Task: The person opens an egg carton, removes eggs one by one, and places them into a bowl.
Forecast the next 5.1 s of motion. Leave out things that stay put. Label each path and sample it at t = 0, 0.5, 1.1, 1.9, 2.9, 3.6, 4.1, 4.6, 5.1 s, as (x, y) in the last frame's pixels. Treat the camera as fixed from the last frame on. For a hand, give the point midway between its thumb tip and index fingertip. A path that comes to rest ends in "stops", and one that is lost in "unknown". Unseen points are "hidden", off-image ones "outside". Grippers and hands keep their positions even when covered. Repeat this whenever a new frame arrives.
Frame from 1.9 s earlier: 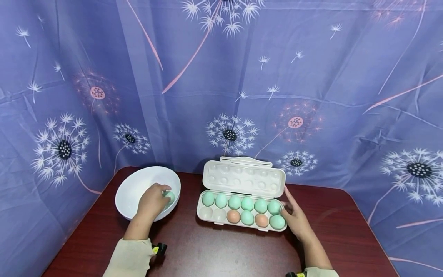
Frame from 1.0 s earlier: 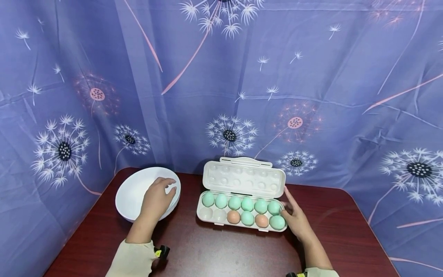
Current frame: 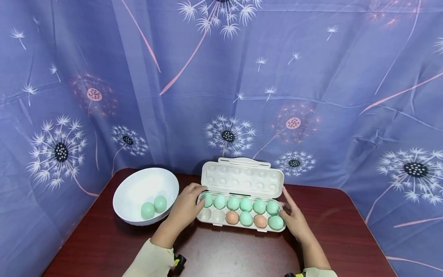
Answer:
pale green egg: (207, 200) (208, 200) (209, 200) (208, 200) (207, 195) (190, 182) (173, 178) (157, 179) (149, 183)
left hand: (209, 194) (213, 196) (213, 198) (211, 198) (212, 195) (195, 181) (178, 176) (161, 177) (153, 181)

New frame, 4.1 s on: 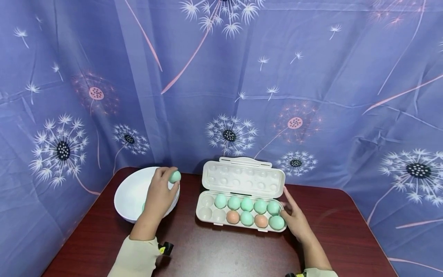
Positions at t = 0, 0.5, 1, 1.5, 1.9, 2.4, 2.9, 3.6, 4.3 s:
pale green egg: (174, 177) (158, 179) (150, 182) (147, 188) (148, 190) (149, 192) stops
left hand: (180, 176) (162, 176) (154, 180) (150, 186) (151, 189) (151, 191) stops

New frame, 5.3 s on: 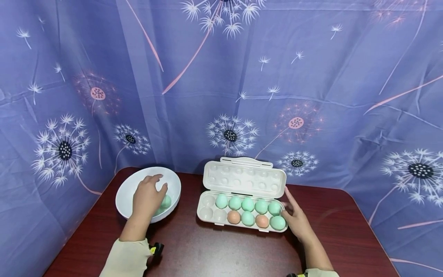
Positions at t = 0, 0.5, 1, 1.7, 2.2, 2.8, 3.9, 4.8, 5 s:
left hand: (166, 180) (182, 182) (203, 188) (220, 195) (225, 197) (227, 199) (225, 202) (223, 195) (221, 193)

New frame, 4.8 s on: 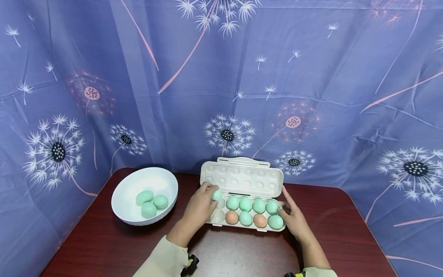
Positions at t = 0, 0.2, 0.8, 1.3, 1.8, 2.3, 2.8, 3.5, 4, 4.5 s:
pale green egg: (216, 195) (214, 193) (204, 190) (190, 184) (168, 177) (155, 181) (154, 187) (157, 190) stops
left hand: (220, 195) (218, 193) (208, 190) (195, 182) (172, 176) (157, 180) (156, 185) (159, 188) (160, 190) (161, 192)

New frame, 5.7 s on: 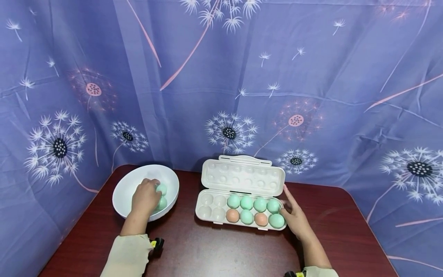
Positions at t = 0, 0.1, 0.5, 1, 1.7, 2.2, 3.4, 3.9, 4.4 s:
left hand: (160, 188) (160, 188) (161, 188) (162, 181) (185, 178) (206, 188) (239, 214) stops

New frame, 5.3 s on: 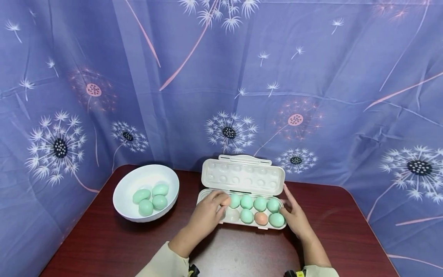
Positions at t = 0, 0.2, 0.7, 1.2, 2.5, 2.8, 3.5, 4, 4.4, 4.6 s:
brown egg: (225, 201) (220, 196) (202, 181) (188, 174) (165, 175) (166, 178) (170, 183) (171, 186) stops
left hand: (230, 202) (225, 197) (206, 182) (192, 174) (167, 173) (170, 175) (174, 180) (175, 182) (173, 185) (174, 186)

